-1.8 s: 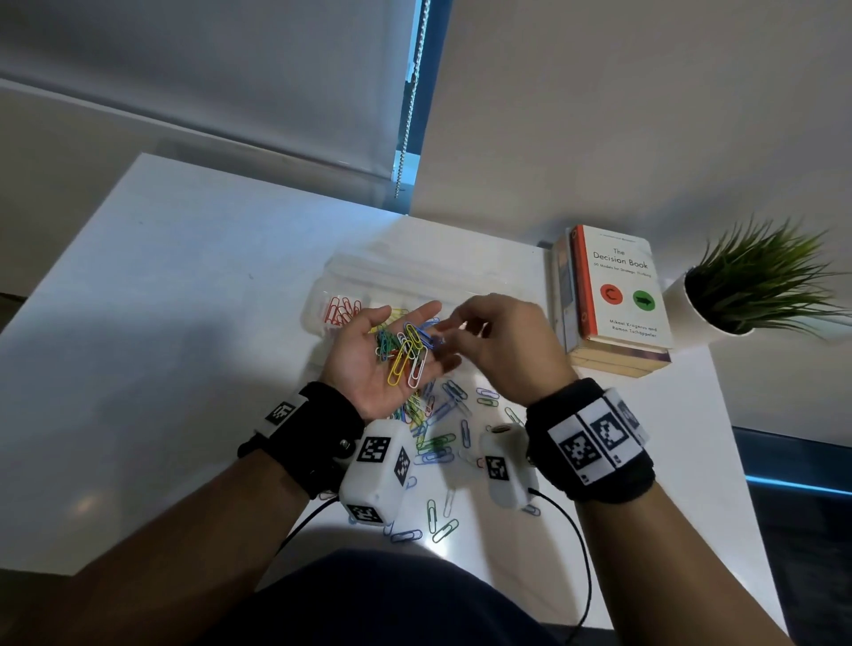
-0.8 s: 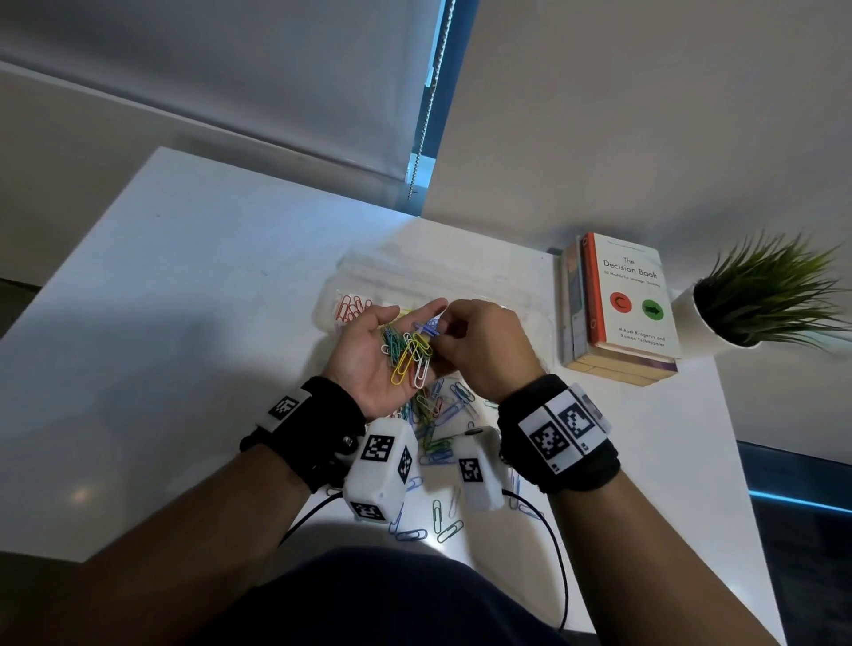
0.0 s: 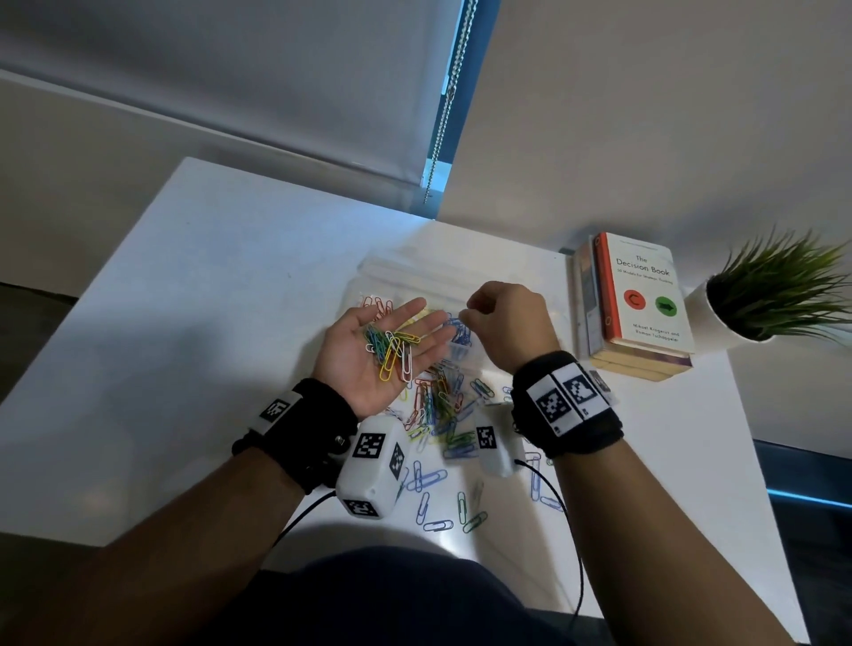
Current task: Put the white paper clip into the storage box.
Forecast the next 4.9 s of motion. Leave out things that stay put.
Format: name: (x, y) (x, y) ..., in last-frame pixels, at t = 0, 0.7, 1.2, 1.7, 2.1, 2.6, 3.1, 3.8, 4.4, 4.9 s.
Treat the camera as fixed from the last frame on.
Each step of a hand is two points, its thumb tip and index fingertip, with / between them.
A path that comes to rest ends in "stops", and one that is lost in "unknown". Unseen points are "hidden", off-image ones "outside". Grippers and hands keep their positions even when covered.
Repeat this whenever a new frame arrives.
bunch of colored paper clips: (389, 350) (378, 342) (390, 332) (400, 336) (399, 338) (390, 337) (385, 333) (333, 327) (349, 319) (306, 304)
white paper clip: (406, 362) (413, 343) (506, 323) hidden hidden hidden hidden hidden hidden hidden
white paper clip: hidden hidden hidden hidden hidden hidden hidden (343, 329) (366, 320) (328, 306)
left hand: (384, 307)/(428, 306) (379, 301)/(417, 294) (388, 297)/(427, 290) (395, 300)/(438, 296) (396, 306)/(441, 304) (392, 301)/(434, 295) (386, 297)/(428, 290) (325, 289)/(362, 280) (351, 281)/(380, 267) (292, 266)/(329, 249)
right hand: (463, 309)/(468, 309) (417, 356)/(424, 359) (520, 331)/(514, 329) (454, 314)/(450, 311) (430, 330)/(415, 326) (403, 334)/(398, 339) (412, 325)/(399, 322) (443, 304)/(435, 302) (386, 339)/(407, 337) (412, 304)/(407, 309)

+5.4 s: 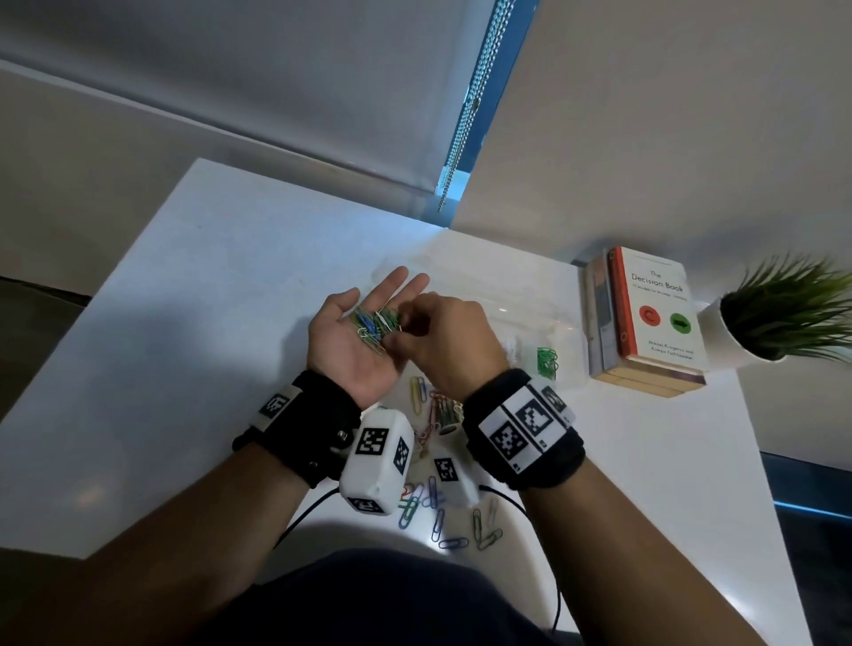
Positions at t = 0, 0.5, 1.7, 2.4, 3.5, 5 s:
bunch of colored paper clips: (375, 326) (388, 334) (407, 346) (405, 339) (416, 345) (448, 365)
white paper clip: (381, 322) (414, 326) (425, 328) hidden hidden hidden
white paper clip: hidden hidden hidden (390, 344) (407, 356) (442, 376)
left hand: (368, 291)/(411, 274) (381, 296)/(425, 281) (399, 303)/(458, 303) (395, 299)/(441, 297) (419, 316)/(453, 295) (456, 332)/(489, 315)
right hand: (385, 336)/(400, 332) (418, 331)/(413, 326) (434, 329)/(439, 332) (526, 323)/(530, 331) (435, 344)/(437, 326) (568, 343)/(572, 352)

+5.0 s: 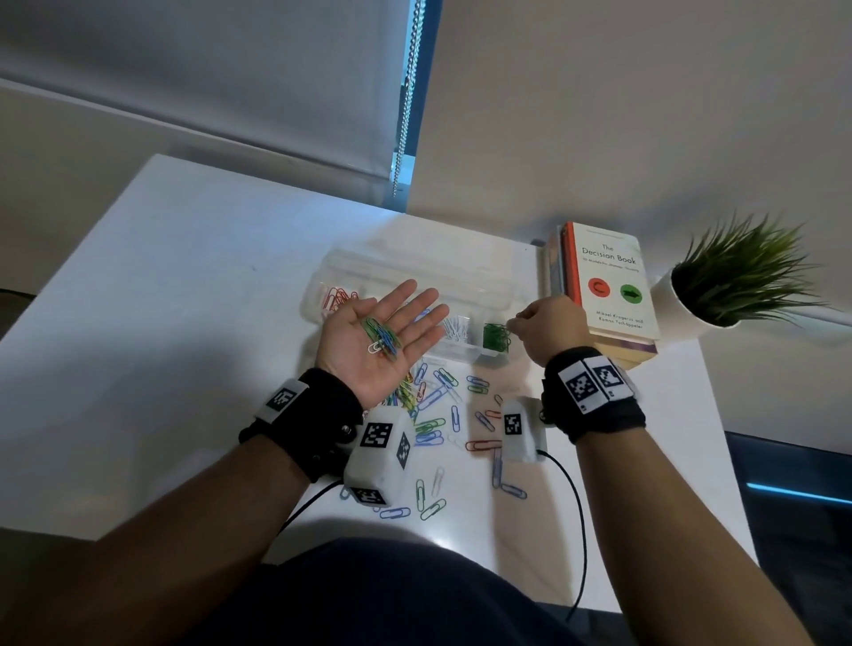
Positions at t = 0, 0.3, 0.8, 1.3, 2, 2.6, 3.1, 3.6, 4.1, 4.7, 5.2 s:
bunch of colored paper clips: (381, 336) (375, 336) (364, 337) (345, 334) (347, 321) (350, 323) (343, 321) (356, 338) (383, 336) (389, 331) (382, 334)
blue paper clip: hidden hidden hidden (377, 332) (371, 309) (369, 303) (380, 306) (389, 309) (399, 312) (405, 307) hidden
white paper clip: (375, 346) (369, 347) (360, 349) (346, 349) (343, 335) (348, 337) (342, 340) (353, 340) (371, 342) (377, 336) (379, 336)
left hand: (385, 302)/(422, 286) (377, 300)/(417, 286) (366, 299)/(412, 289) (347, 300)/(395, 288) (344, 286)/(391, 273) (342, 281)/(397, 282) (329, 271)/(382, 287) (332, 268)/(406, 294) (353, 275)/(420, 296) (358, 269)/(421, 289) (357, 269)/(423, 289)
right hand: (512, 316)/(519, 325) (520, 312)/(522, 311) (369, 353)/(383, 349) (378, 345)/(378, 346) (378, 317)/(371, 313) (383, 331)/(370, 326) (358, 325)/(337, 295) (372, 299)/(378, 299) (504, 302)/(513, 307) (486, 300)/(488, 298) (396, 318)/(394, 320)

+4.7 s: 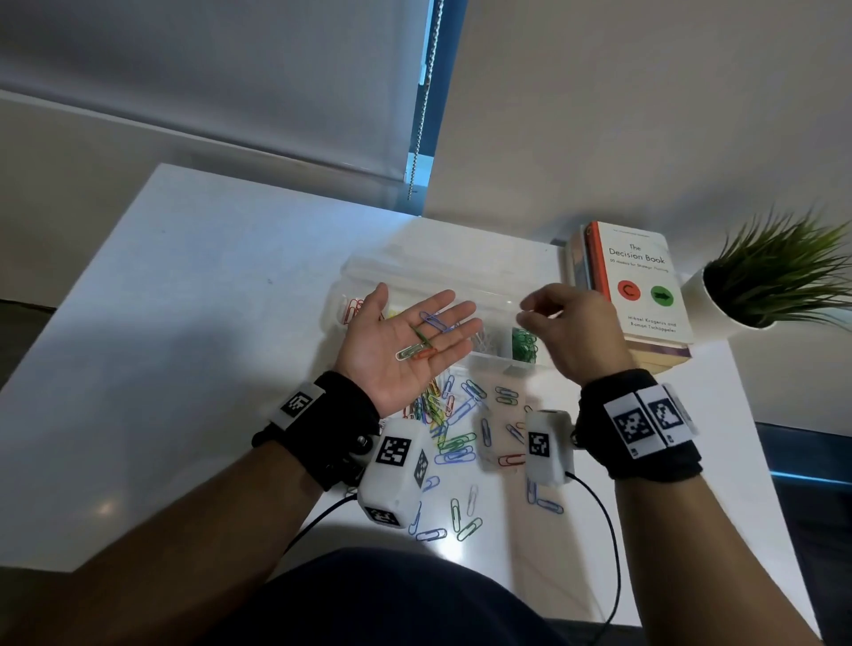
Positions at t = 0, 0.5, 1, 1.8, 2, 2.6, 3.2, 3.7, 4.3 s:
green paper clip: (410, 350) (411, 351) (413, 354) (540, 314) (532, 332) hidden hidden hidden hidden
white paper clip: (406, 353) (409, 353) (410, 356) (403, 352) (402, 351) (396, 354) (351, 338) (326, 350) (298, 339)
left hand: (384, 284)/(450, 301) (383, 284)/(452, 302) (383, 286)/(450, 304) (386, 285)/(445, 306) (382, 284)/(443, 302) (374, 284)/(444, 307) (314, 270)/(384, 279) (285, 284)/(356, 290) (265, 275)/(325, 275)
right hand: (518, 311)/(520, 309) (428, 335)/(425, 338) (433, 353)/(423, 351) (553, 313)/(546, 315) (545, 329)/(537, 334) (419, 330)/(416, 321) (438, 308)/(440, 301) (353, 349)/(348, 349) (331, 320)/(324, 307)

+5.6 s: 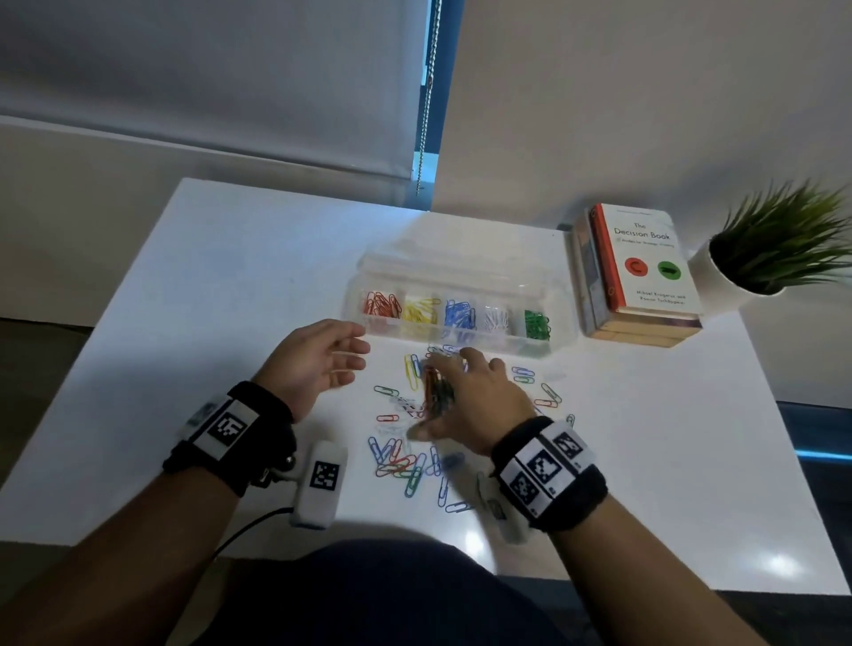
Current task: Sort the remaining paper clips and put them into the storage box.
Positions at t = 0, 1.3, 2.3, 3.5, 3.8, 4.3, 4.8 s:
bunch of colored paper clips: (437, 390) (458, 402) (422, 358) (412, 346) (418, 353) (418, 359) (413, 350)
yellow paper clip: hidden hidden (439, 358) (451, 333) (453, 329) (455, 337) (451, 315)
left hand: (351, 326)/(364, 332) (400, 362)/(412, 369) (421, 324)/(462, 331) (415, 312)/(452, 318) (440, 320)/(455, 333) (445, 334)/(444, 336) (438, 321)/(431, 323)
right hand: (410, 437)/(429, 360) (464, 384)/(444, 383) (471, 320)/(455, 314) (470, 337)/(458, 332) (470, 333)/(468, 329) (463, 344)/(462, 324) (534, 311)/(531, 314)

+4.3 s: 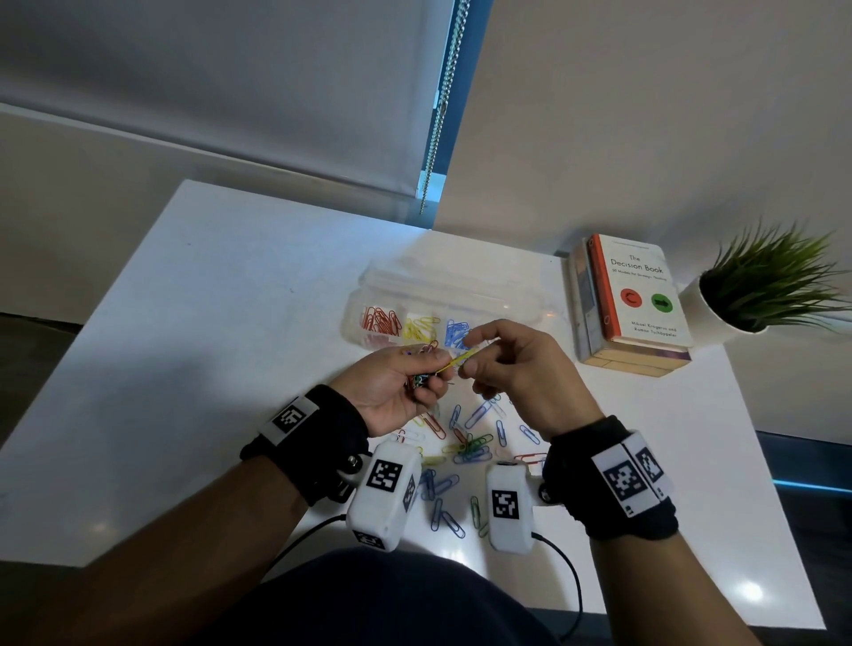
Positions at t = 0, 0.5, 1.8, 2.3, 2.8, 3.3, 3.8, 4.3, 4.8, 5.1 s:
bunch of colored paper clips: (421, 380) (416, 370) (365, 350) (380, 343) (380, 350) (384, 349) (418, 366) (425, 373) (434, 379) (427, 372)
yellow paper clip: (459, 360) (456, 338) hidden hidden hidden hidden hidden hidden hidden hidden
white paper clip: hidden hidden (378, 357) (402, 342) (405, 335) (422, 369) (454, 350) (450, 355) (485, 336) (502, 327)
left hand: (449, 356)/(448, 359) (443, 343)/(436, 345) (368, 314)/(390, 312) (382, 308)/(403, 305) (389, 315)/(406, 308) (394, 315)/(409, 309) (427, 336)/(449, 330) (436, 341)/(466, 335) (447, 352)/(473, 354) (439, 343)/(465, 344)
right hand: (467, 367)/(467, 348) (535, 337)/(533, 340) (411, 311)/(415, 312) (402, 356)/(406, 347) (394, 342)/(408, 361) (431, 345)/(432, 349) (448, 357)/(441, 346) (450, 358)/(448, 358) (462, 356)/(467, 357) (512, 316)/(509, 323)

